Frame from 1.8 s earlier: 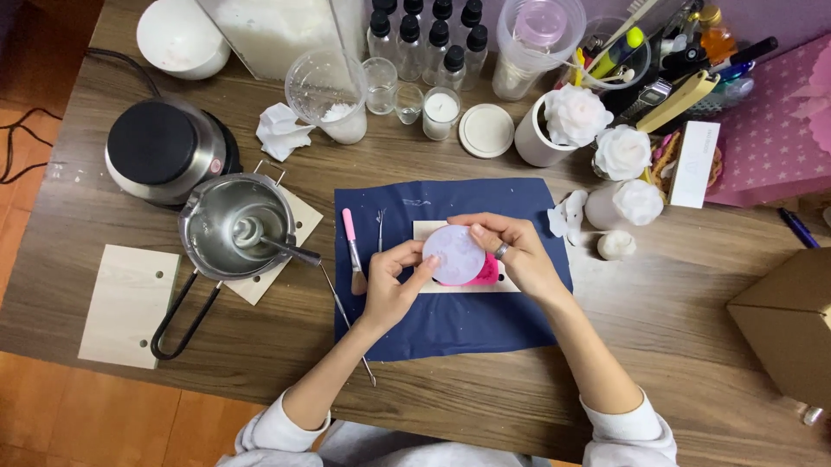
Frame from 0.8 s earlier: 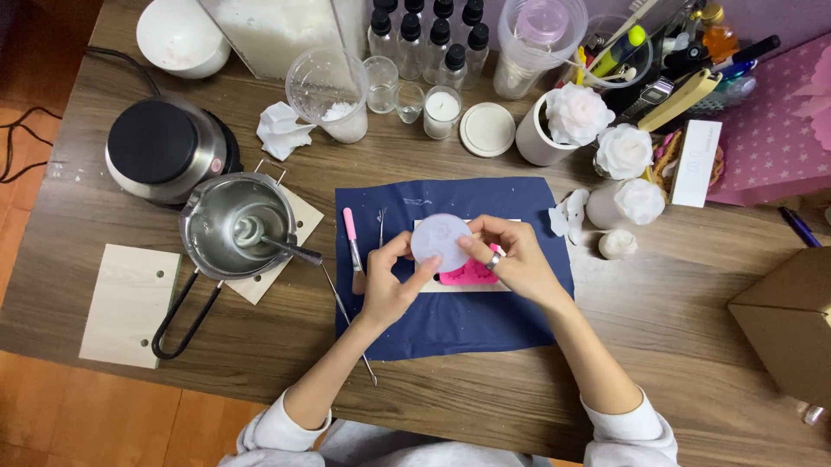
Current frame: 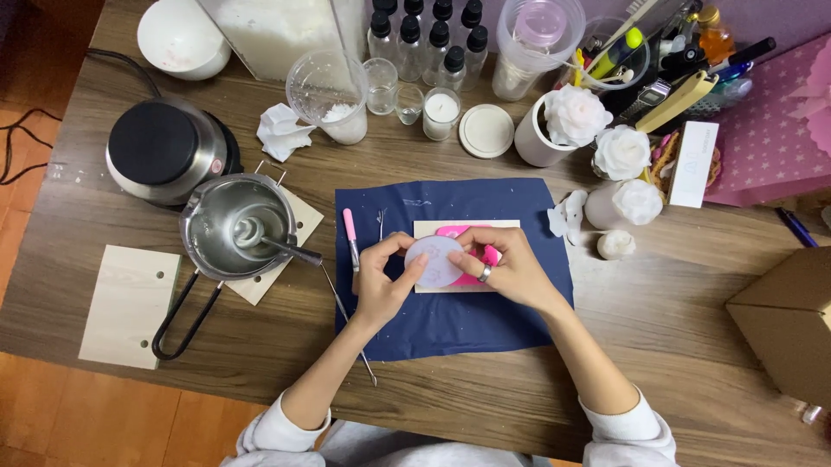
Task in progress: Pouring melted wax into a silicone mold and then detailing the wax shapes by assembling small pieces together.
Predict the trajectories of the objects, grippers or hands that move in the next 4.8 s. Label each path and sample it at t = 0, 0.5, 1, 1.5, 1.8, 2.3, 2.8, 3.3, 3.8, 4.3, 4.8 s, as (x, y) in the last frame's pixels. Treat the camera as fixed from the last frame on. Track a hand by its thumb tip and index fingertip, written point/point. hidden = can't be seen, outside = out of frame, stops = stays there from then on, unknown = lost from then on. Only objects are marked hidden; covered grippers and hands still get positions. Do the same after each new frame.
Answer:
round translucent silicone mold: (435, 261) (438, 261) (434, 259) (450, 252) (453, 255) (448, 259) (449, 258) (442, 266) (438, 262) (442, 269) (421, 241)
left hand: (428, 253)/(427, 258) (433, 259)/(430, 254) (427, 259)/(430, 258) (434, 263)/(440, 248) (423, 262)/(441, 257) (431, 265)/(439, 263) (433, 269)/(432, 269) (423, 271)/(428, 267) (423, 272)/(420, 272) (423, 271)/(422, 275) (402, 248)/(403, 245)
right hand: (450, 256)/(450, 258) (451, 254)/(451, 253) (445, 269)/(444, 260) (465, 277)/(459, 265) (476, 275)/(465, 272) (506, 246)/(476, 243) (454, 272)/(472, 222) (470, 252)/(470, 243) (467, 258)/(465, 253) (477, 261)/(474, 265) (518, 285)/(517, 252)

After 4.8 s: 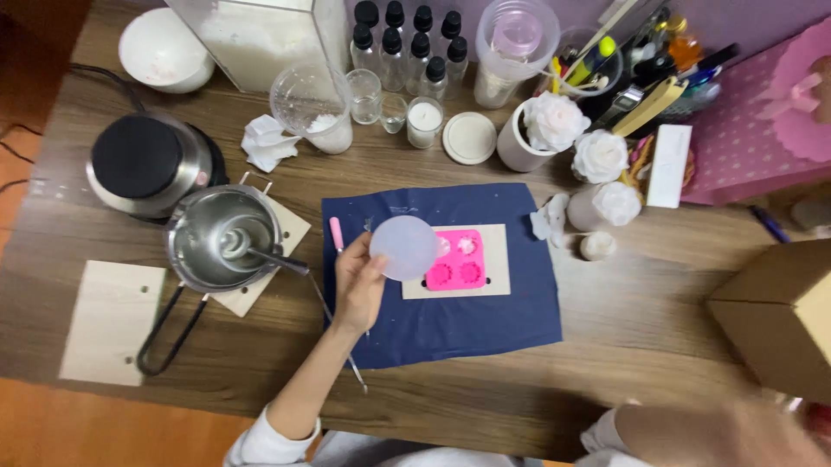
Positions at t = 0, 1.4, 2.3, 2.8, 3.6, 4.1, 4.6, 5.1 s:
round translucent silicone mold: (404, 248) (419, 255) (417, 251) (418, 259) (423, 269) (402, 245) (375, 195) (374, 191)
left hand: (385, 255)/(386, 252) (406, 256)/(380, 251) (422, 269)/(399, 237) (417, 265)/(405, 255) (418, 273)/(420, 247) (383, 244)/(384, 236) (371, 221)/(347, 184) (380, 224)/(344, 182)
right hand: (497, 288)/(496, 255) (420, 322)/(422, 214) (439, 252)/(424, 246) (424, 271)/(421, 248) (437, 252)/(451, 266) (433, 237)/(428, 228) (460, 220)/(455, 208) (433, 222)/(430, 214)

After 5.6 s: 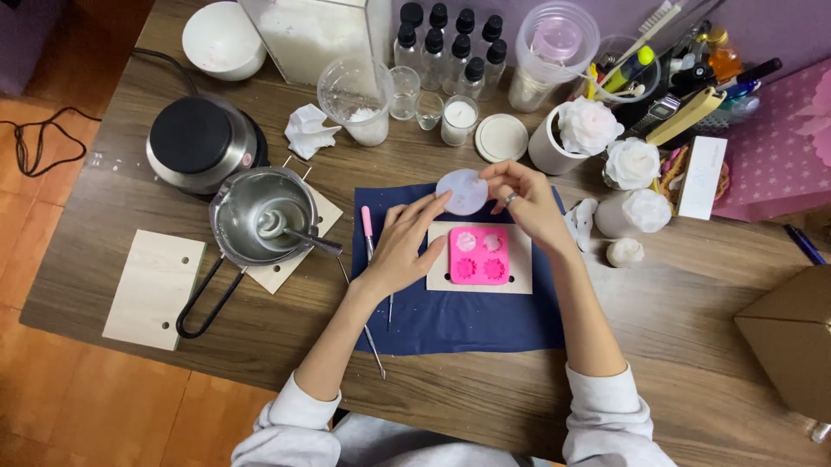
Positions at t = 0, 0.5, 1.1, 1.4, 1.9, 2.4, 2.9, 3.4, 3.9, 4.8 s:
round translucent silicone mold: (461, 192) (502, 194) (508, 192) stops
left hand: (445, 238)/(451, 191) (423, 211)/(424, 201) (420, 204)/(417, 199) (422, 208)/(418, 202) (421, 209)/(418, 195) (422, 209)/(422, 195) (423, 207)/(427, 203) (422, 209)/(427, 201) (422, 207)/(425, 201) (429, 211)/(427, 201)
right hand: (493, 190)/(481, 177) (507, 190)/(511, 164) (444, 210)/(442, 203) (444, 208)/(445, 203) (445, 206)/(444, 204) (444, 207)/(445, 202) (445, 213)/(444, 198) (443, 211)/(442, 201) (443, 206)/(446, 200) (275, 203)/(276, 201)

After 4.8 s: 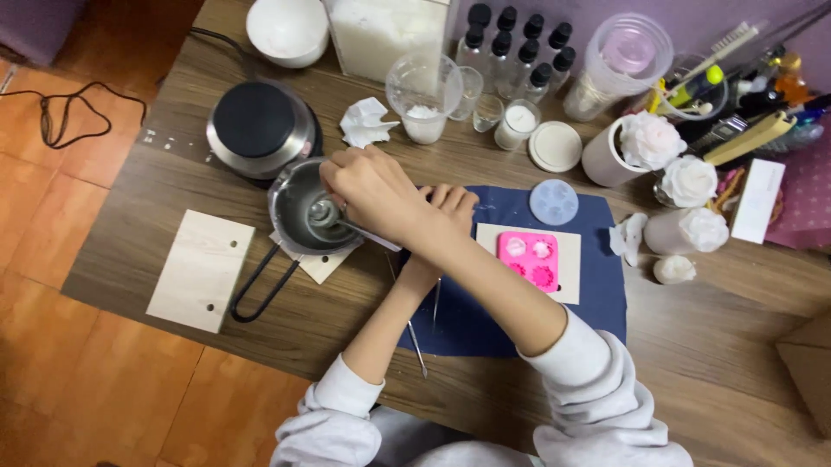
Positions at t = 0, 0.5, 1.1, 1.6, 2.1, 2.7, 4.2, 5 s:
right hand: (338, 194)/(341, 191) (328, 197)/(332, 189) (386, 179)/(372, 171) (497, 215)/(495, 205) (493, 219)/(486, 208) (497, 214)/(487, 207) (449, 186)/(448, 183) (335, 188)/(343, 184)

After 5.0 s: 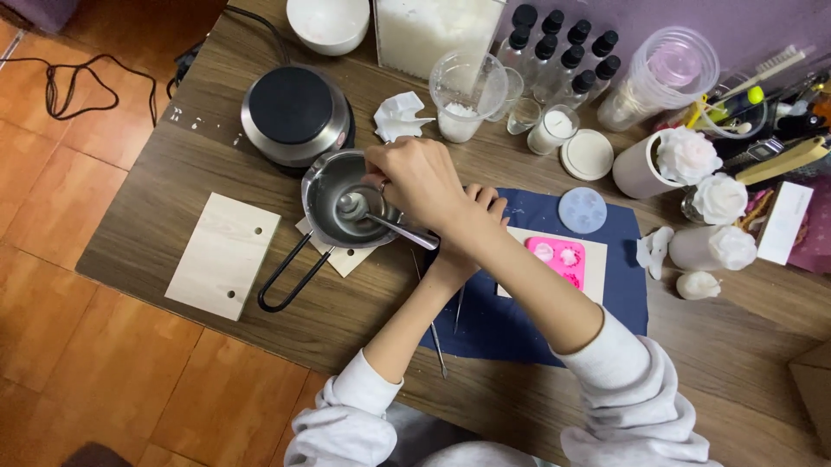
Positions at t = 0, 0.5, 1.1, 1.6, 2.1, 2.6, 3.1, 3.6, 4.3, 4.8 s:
thin metal sculpting tool: (460, 306) (460, 306) (460, 306) (476, 268) (502, 253) (582, 218) stops
left hand: (493, 218)/(489, 206) (474, 209)/(486, 199) (481, 197)/(482, 194) (480, 199)/(482, 195) (482, 202)/(483, 194) (497, 214)/(500, 211) stops
right hand: (373, 179)/(383, 175) (458, 185)/(479, 193) (470, 269)/(471, 274) (461, 291)/(464, 290) (518, 241)/(512, 243) (568, 214)/(574, 219) (566, 219)/(568, 221) (571, 220)/(576, 222) (564, 221)/(568, 222) (563, 221)/(568, 221)

